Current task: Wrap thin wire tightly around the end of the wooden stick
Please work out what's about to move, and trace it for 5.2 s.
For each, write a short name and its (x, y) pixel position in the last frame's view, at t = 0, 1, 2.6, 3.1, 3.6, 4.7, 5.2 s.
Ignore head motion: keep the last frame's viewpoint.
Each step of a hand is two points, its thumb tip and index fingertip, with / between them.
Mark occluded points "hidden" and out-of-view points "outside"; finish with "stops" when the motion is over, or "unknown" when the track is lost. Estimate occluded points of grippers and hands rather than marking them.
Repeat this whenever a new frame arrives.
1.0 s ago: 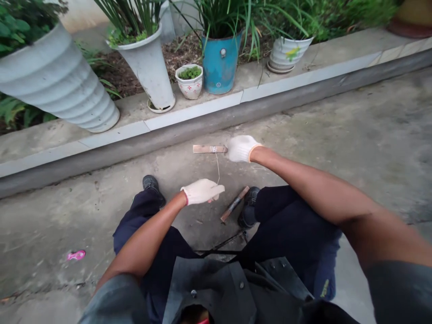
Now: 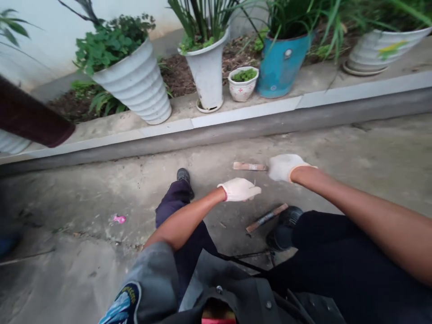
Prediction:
wooden stick wound with wire: (261, 167) (272, 202) hidden (260, 168) hidden (266, 187) (257, 173)
left hand: (261, 190)/(250, 200) (254, 200)/(241, 203) (258, 179)/(247, 191) (254, 180)/(247, 189) (258, 188)/(246, 197) (256, 186)/(245, 195) (254, 185)/(249, 192)
right hand: (271, 173)/(272, 174) (279, 202)/(278, 200) unknown

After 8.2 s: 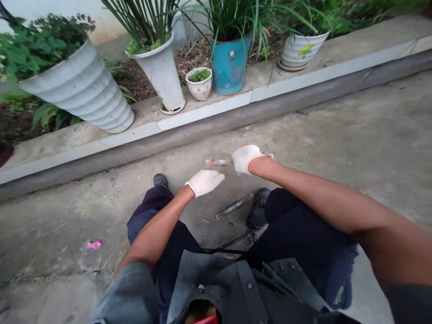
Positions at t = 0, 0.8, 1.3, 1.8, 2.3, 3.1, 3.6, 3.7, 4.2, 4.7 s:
wooden stick wound with wire: hidden hidden (225, 161) (231, 196) (229, 172) (234, 193) (223, 159) (222, 157) (232, 201) hidden
thin white wire: hidden hidden (221, 172) hidden hidden (221, 186) (216, 168) (216, 172) (219, 192) hidden
left hand: (224, 177)/(217, 188) (225, 179)/(214, 190) (226, 185)/(219, 196) (220, 181)/(213, 189) (222, 192)/(220, 186) (218, 179)/(211, 188) (221, 181)/(214, 192) (219, 178)/(214, 189) (221, 177)/(213, 189) (222, 181)/(212, 192)

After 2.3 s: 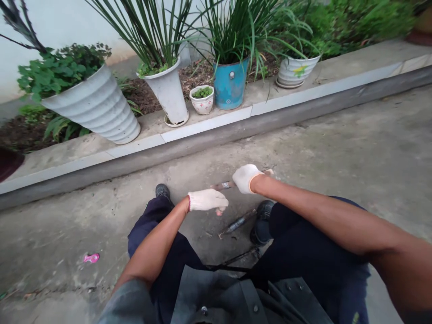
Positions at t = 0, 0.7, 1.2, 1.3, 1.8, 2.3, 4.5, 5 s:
wooden stick wound with wire: (231, 184) (236, 205) (225, 170) (224, 169) (235, 213) hidden (231, 192) hidden
thin white wire: hidden (224, 197) (218, 180) (219, 183) (222, 203) hidden hidden hidden
left hand: (225, 203)/(223, 198) (220, 190)/(213, 200) (223, 192)/(217, 203) (221, 189)/(217, 200) (223, 189)/(215, 200) (224, 192)/(214, 203) (224, 197)/(215, 207) (223, 195)/(219, 202)
right hand: (239, 192)/(239, 188) (252, 210)/(252, 206) (234, 177)/(237, 176) (230, 177)/(236, 176) (251, 218)/(254, 214) unknown

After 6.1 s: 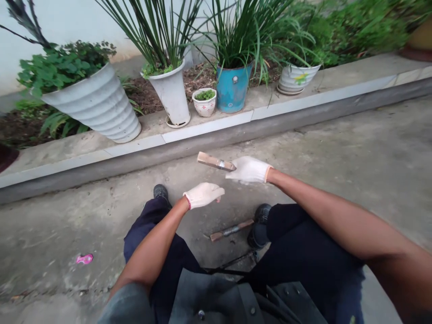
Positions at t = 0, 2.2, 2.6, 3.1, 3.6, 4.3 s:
wooden stick wound with wire: (225, 165) (226, 165) (222, 166) (231, 196) (226, 165) (233, 196)
left hand: (224, 189)/(219, 202) (222, 180)/(212, 192) (220, 183)/(215, 192) (219, 181)/(208, 191) (220, 183)/(213, 194) (219, 179)/(209, 190)
right hand: (227, 177)/(234, 178) (234, 171)/(234, 169) (229, 178)/(237, 177) (248, 198)/(246, 196) (232, 170)/(236, 170) (247, 197)/(248, 197)

